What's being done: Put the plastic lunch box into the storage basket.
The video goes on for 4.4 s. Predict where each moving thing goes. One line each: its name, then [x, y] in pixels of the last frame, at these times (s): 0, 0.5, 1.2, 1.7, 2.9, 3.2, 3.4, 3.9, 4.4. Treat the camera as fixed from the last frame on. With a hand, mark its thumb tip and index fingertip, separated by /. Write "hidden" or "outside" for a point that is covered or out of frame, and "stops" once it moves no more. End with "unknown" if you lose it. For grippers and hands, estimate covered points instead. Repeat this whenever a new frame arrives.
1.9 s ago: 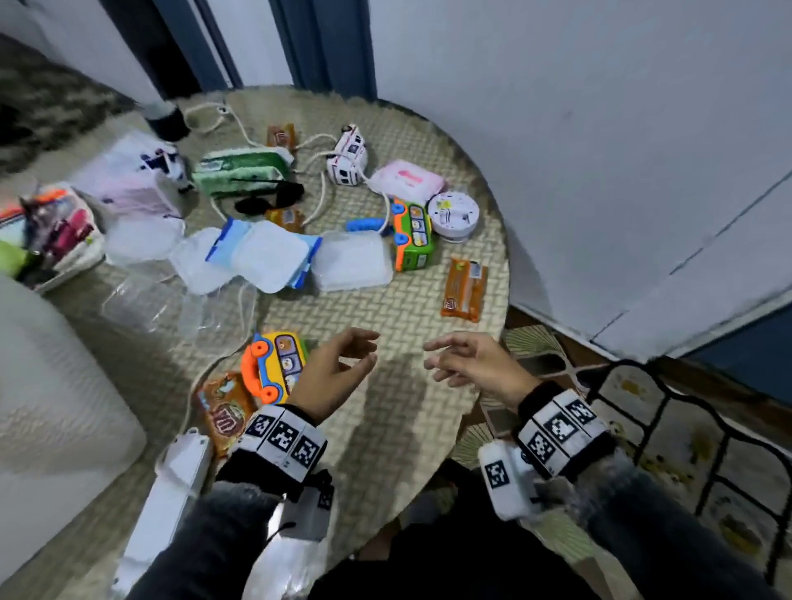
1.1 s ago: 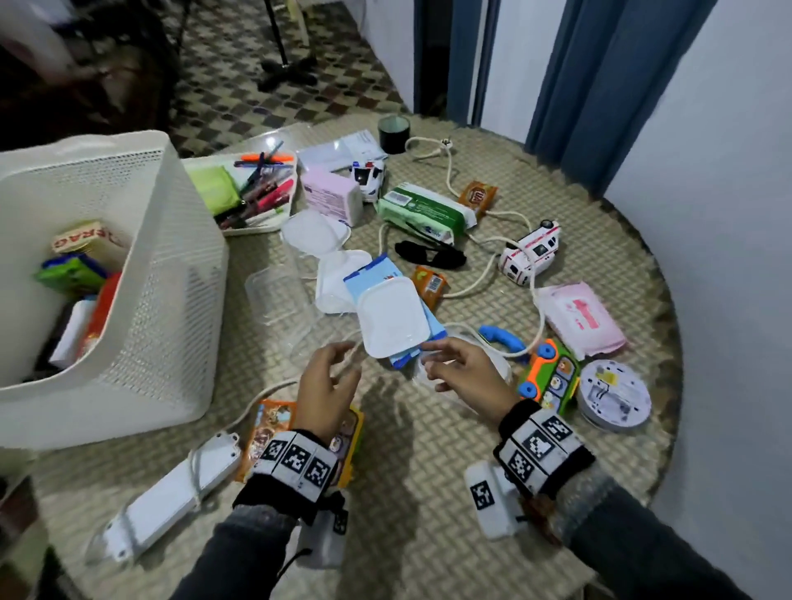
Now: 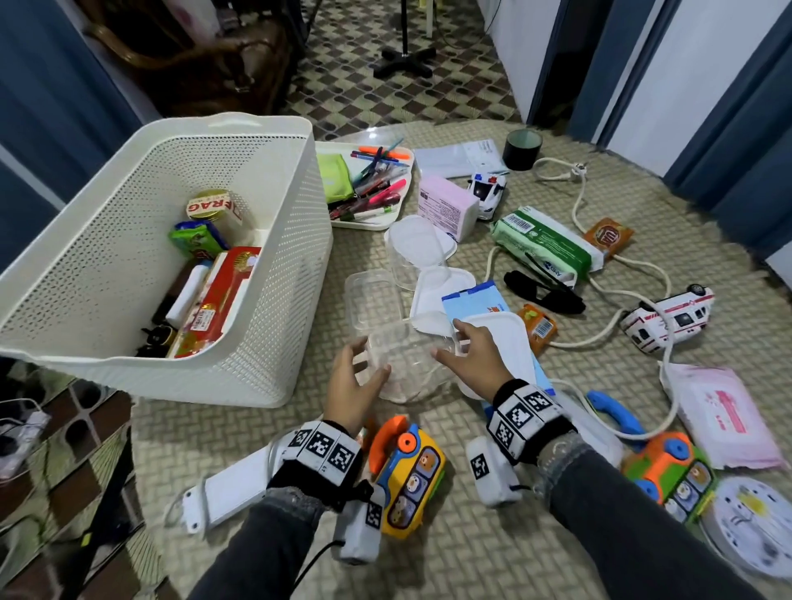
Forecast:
clear plastic lunch box: [407, 360] [386, 366] [379, 487] outside [410, 590] outside stops
left hand: [387, 365]/[368, 339] [362, 387]/[331, 366] [326, 500]/[299, 455] [271, 580]/[285, 571] [337, 572]/[339, 539] [360, 503]/[359, 472] [412, 440]/[410, 413] [466, 394]/[449, 383] [472, 385]/[461, 380]
right hand: [433, 351]/[454, 322] [414, 371]/[436, 329] [420, 495]/[459, 457] outside/[420, 586] outside/[487, 570] [519, 533]/[514, 506] [534, 468]/[528, 444] [538, 385]/[538, 369] [532, 381]/[538, 374]

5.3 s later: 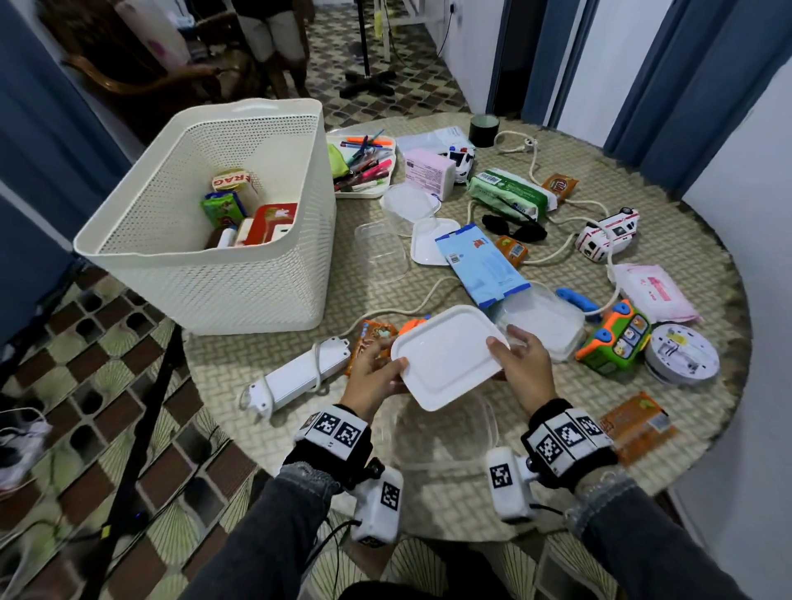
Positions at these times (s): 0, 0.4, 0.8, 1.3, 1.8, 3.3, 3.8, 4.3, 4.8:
clear plastic lunch box: [444, 430] [444, 430] [444, 430] [439, 444] [439, 441] [402, 444] [231, 353] [1, 322] outside
white lunch box lid: [450, 356] [436, 396] [439, 415] [440, 427] [439, 428] [403, 436] [228, 345] outside outside
left hand: [403, 362]/[405, 345] [391, 410]/[386, 386] [393, 441]/[390, 398] [395, 456]/[388, 407] [396, 457]/[383, 405] [387, 401]/[385, 392] [176, 349]/[176, 340] outside outside
right hand: [489, 341]/[504, 330] [481, 397]/[484, 391] [490, 440]/[488, 412] [483, 448]/[500, 399] [467, 458]/[482, 387] [445, 401]/[420, 367] [250, 332]/[254, 305] [24, 290]/[25, 269] outside

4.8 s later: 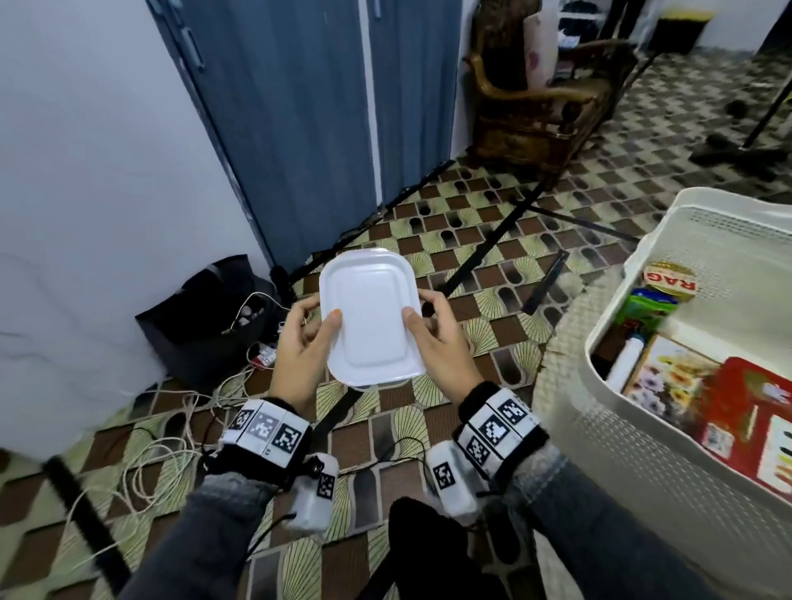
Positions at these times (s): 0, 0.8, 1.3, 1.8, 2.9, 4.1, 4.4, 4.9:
clear plastic lunch box: [372, 322] [398, 174] [495, 149] [647, 95] outside [774, 323] [761, 330] [744, 335]
white lunch box lid: [372, 317] [399, 168] [497, 143] [652, 91] outside [782, 325] [768, 331] [750, 336]
left hand: [334, 313]/[329, 301] [377, 163]/[378, 159] [476, 140]/[480, 137] [641, 89]/[647, 84] outside [738, 315]/outside [746, 324]/outside [744, 330]/[784, 345]
right hand: [406, 307]/[408, 292] [421, 162]/[425, 160] [515, 145]/[525, 141] [684, 102]/[701, 101] outside [748, 352]/outside [732, 366]/outside [723, 364]/[790, 396]

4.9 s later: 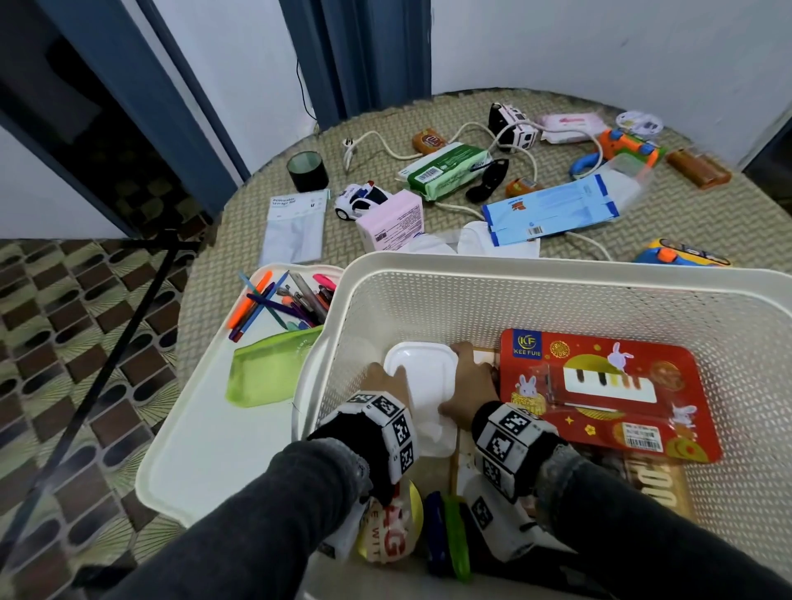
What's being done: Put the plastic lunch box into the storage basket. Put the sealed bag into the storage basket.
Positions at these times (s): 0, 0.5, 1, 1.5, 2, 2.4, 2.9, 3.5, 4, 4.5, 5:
clear plastic lunch box: [422, 401] [420, 402] [416, 415] [416, 415] [416, 415] hidden hidden hidden hidden hidden hidden
left hand: [397, 396]/[390, 360] [399, 418]/[398, 400] [434, 347]/[422, 328] [232, 330]/[242, 316] outside outside outside [43, 319]/[55, 309] [118, 264]/[129, 258] [208, 216]/[215, 209] [257, 193]/[265, 182]
right hand: [441, 408]/[450, 354] [430, 424]/[443, 367] [426, 367]/[425, 342] [333, 315]/[314, 292] outside [69, 578]/[61, 568] [82, 431]/[92, 411] [125, 338]/[139, 328] [176, 301]/[187, 293] [244, 254]/[253, 246] [282, 222]/[294, 216]

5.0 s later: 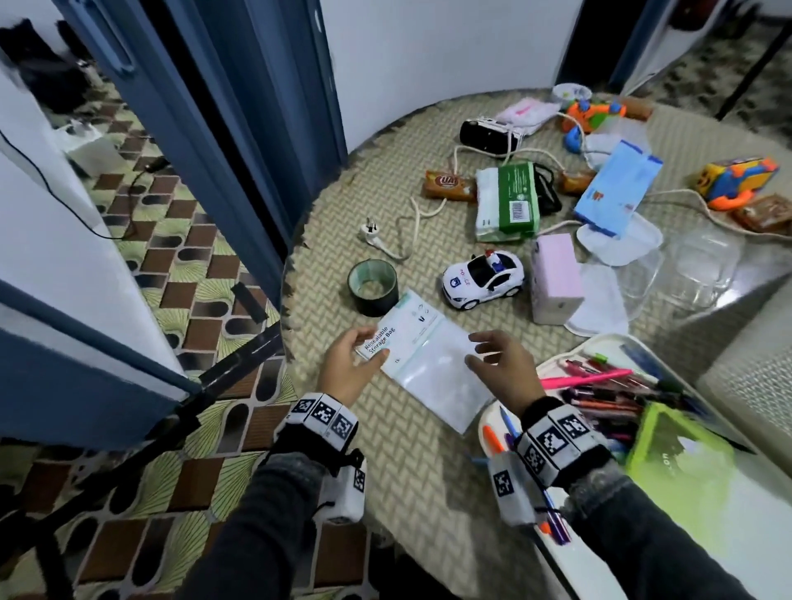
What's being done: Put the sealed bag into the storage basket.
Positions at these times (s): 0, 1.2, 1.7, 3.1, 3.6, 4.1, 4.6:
resealable storage bag pack: [428, 360] [425, 336] [466, 300] outside outside outside outside
left hand: [385, 351]/[377, 331] [380, 314]/[372, 292] [411, 282]/[397, 258] outside outside outside outside
right hand: [468, 358]/[470, 341] [473, 354]/[490, 326] [531, 338]/[555, 313] outside outside outside outside

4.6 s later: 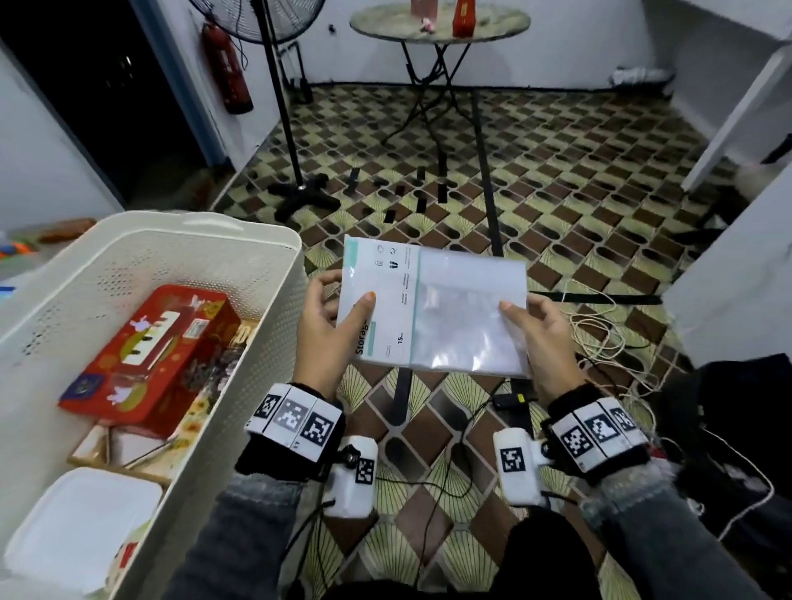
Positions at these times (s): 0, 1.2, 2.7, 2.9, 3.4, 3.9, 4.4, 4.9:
resealable storage bag pack: [434, 307] [70, 237] [222, 376] [229, 370] [227, 366] [240, 381] [243, 368] [245, 364]
left hand: [370, 294]/[350, 278] outside [181, 443]/[174, 430] [197, 440]/[194, 429] [200, 438]/[178, 434] [237, 450]/[193, 420] [236, 427]/[200, 411] [230, 430]/[209, 412]
right hand: [506, 307]/[511, 297] [118, 189]/[113, 173] [242, 317]/[224, 310] [247, 310]/[231, 308] [228, 333]/[211, 341] [283, 359]/[217, 371] [267, 355]/[252, 356] [245, 358]/[218, 379]

